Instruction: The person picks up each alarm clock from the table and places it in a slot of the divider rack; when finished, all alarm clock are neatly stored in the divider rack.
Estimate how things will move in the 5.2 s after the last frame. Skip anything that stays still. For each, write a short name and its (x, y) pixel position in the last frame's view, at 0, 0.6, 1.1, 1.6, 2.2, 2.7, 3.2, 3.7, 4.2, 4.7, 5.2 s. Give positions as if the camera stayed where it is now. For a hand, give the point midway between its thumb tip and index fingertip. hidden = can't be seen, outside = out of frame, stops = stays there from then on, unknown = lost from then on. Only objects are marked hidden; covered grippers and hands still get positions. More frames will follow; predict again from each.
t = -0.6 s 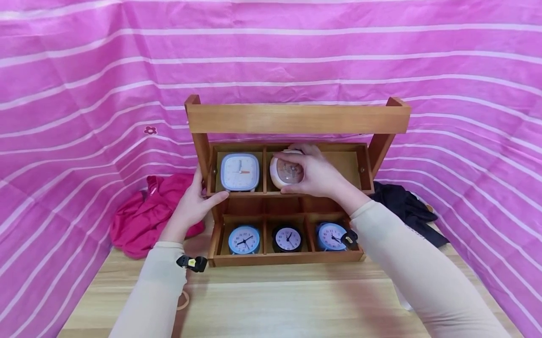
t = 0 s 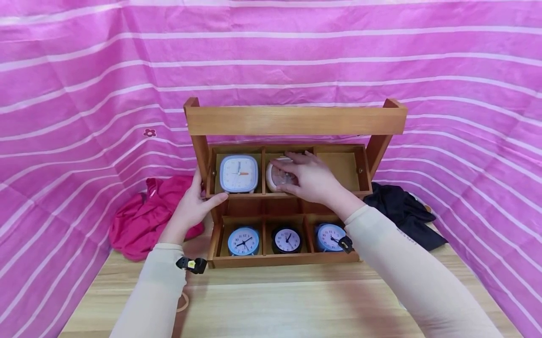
white square alarm clock: hidden hidden hidden (410, 288) (410, 288) (411, 285) (411, 286) (404, 259) (395, 214) (370, 188) (351, 175)
right hand: (272, 175) (275, 177) (310, 195) (350, 226) (392, 270) (395, 288) (394, 287) (389, 258) (381, 215) (354, 189) (335, 175)

